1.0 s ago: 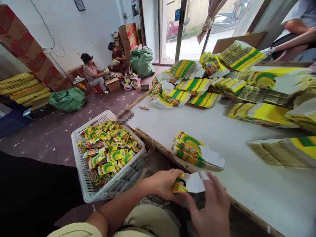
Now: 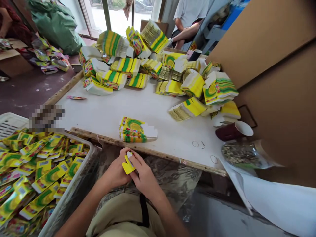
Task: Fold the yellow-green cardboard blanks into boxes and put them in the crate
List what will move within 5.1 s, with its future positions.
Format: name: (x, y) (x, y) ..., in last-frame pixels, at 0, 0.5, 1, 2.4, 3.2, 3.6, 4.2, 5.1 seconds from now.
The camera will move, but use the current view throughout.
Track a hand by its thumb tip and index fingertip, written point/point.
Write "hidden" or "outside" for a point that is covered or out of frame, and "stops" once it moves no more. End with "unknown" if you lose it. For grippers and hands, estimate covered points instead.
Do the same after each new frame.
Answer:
yellow-green cardboard box: (129, 165) (125, 161) (116, 159) (109, 151) hidden hidden hidden hidden
yellow-green cardboard box: hidden hidden hidden (109, 151) (125, 151) (122, 154) (130, 159) (124, 161)
left hand: (131, 171)/(135, 155) (124, 167)/(125, 155) (111, 166)/(115, 153) (102, 160)/(109, 139) (115, 156)/(119, 153) (112, 154)/(116, 149) (130, 170)/(129, 148) (125, 168)/(124, 154)
right hand: (131, 170)/(126, 154) (129, 167)/(124, 158) (116, 168)/(123, 148) (116, 165)/(119, 153) (134, 160)/(132, 157) (127, 163)/(125, 165) (132, 156)/(132, 142) (131, 167)/(125, 159)

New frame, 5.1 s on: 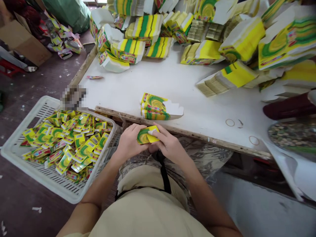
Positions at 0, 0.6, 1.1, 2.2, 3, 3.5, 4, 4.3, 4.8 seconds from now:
yellow-green cardboard box: (148, 135) (137, 131) (82, 141) (88, 136) (88, 136) (88, 136) (88, 136) (88, 136) hidden
yellow-green cardboard box: (158, 104) (158, 104) (154, 105) (135, 125) (151, 138) (144, 138) (141, 136) (142, 133) (85, 136)
left hand: (149, 141)/(147, 129) (138, 136)/(135, 123) (90, 141)/(74, 134) (132, 128)/(136, 122) (152, 146)/(151, 128) (147, 141)/(145, 124) (142, 144)/(140, 127) (143, 141)/(143, 121) (94, 134)/(83, 126)
right hand: (155, 140)/(148, 133) (140, 137)/(138, 121) (162, 111)/(162, 105) (143, 136)/(143, 131) (150, 135)/(153, 120) (148, 139)/(143, 126) (144, 142)/(138, 135) (144, 142)/(139, 138) (163, 109)/(163, 100)

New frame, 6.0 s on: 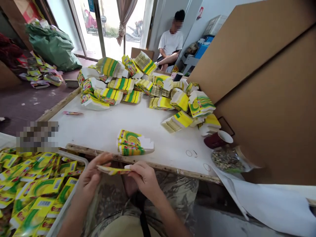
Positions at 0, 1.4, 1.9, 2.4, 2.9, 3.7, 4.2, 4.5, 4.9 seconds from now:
yellow-green cardboard box: (114, 170) (119, 176) (109, 171) hidden hidden hidden hidden hidden hidden
yellow-green cardboard box: (133, 139) (133, 139) (133, 139) (131, 144) (133, 145) (107, 172) (113, 166) (119, 168) (122, 177)
left hand: (98, 174)/(105, 156) (119, 182)/(118, 168) (108, 176)/(103, 163) (65, 188)/(56, 181) (30, 182)/(9, 180) (99, 205)/(99, 164) unknown
right hand: (128, 172)/(124, 172) (124, 181)/(120, 174) (124, 171)/(128, 153) (137, 149)/(138, 142) (137, 149)/(142, 140) (118, 178)/(127, 161) (118, 180)/(119, 169) (134, 170)/(131, 172) (128, 185)/(132, 164)

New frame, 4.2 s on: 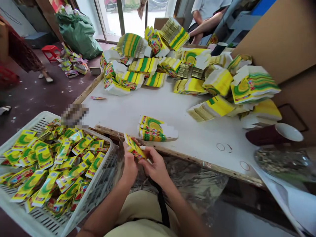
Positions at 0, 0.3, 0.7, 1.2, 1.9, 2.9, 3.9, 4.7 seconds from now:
yellow-green cardboard box: (135, 147) (140, 150) (144, 158) (148, 161) (143, 159) hidden hidden hidden
yellow-green cardboard box: (154, 126) (154, 126) (154, 126) (154, 126) (154, 126) (139, 141) (138, 153) (150, 164)
right hand: (139, 160)/(140, 151) (155, 154)/(152, 155) (150, 166)/(155, 148) (147, 166)/(143, 146) (149, 165)/(143, 161) (147, 150)/(152, 136) (147, 157)/(145, 157) (145, 162)/(141, 149)

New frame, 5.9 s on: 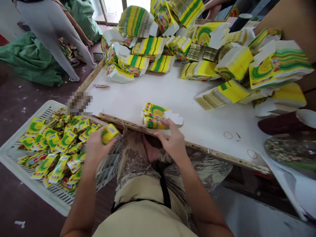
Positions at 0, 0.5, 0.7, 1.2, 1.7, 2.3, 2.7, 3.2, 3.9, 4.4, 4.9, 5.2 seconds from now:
yellow-green cardboard box: (158, 113) (153, 116) (139, 133) (132, 135) (139, 134) (152, 142) (153, 143) (147, 141) (146, 139) (85, 132) (68, 132) (68, 132)
yellow-green cardboard box: hidden hidden (157, 114) (157, 114) (157, 114) (157, 114) (157, 114) (157, 114) (157, 114) (155, 113) (146, 128) (129, 136)
left hand: (116, 141)/(107, 129) (133, 143)/(128, 128) (139, 135)/(142, 125) (126, 135)/(133, 130) (136, 133)/(135, 130) (150, 152)/(149, 135) (149, 150)/(150, 135) (148, 150)/(148, 137) (144, 146)/(145, 134) (99, 140)/(79, 129) (141, 146)/(136, 127) (128, 131)/(133, 126)
right hand: (154, 133)/(161, 117) (159, 125)/(165, 115) (148, 143)/(155, 130) (143, 146)/(141, 141) (155, 138)/(153, 140) (154, 142)/(158, 130) (152, 141)/(147, 132) (149, 147)/(148, 133) (152, 145)/(148, 138) (159, 122)/(161, 119) (154, 132)/(156, 134) (138, 152)/(143, 143)

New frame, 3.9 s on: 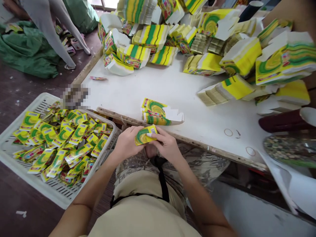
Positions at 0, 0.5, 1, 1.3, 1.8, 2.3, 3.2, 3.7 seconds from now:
yellow-green cardboard box: (146, 135) (82, 127) (64, 127) stops
yellow-green cardboard box: (159, 109) (156, 108) (147, 124) (129, 132) (136, 133) (145, 138) (142, 142) (140, 142)
left hand: (144, 143)/(145, 130) (98, 136)/(76, 124) (141, 142)/(136, 123) (127, 126)/(133, 121) (132, 133)/(132, 126) (147, 148)/(143, 131) (142, 149)/(141, 136) (139, 149)/(140, 136)
right hand: (152, 141)/(149, 134) (160, 118)/(162, 115) (155, 128)/(156, 130) (138, 149)/(143, 139) (152, 137)/(150, 139) (153, 143)/(160, 128) (148, 145)/(143, 135) (145, 147)/(140, 142)

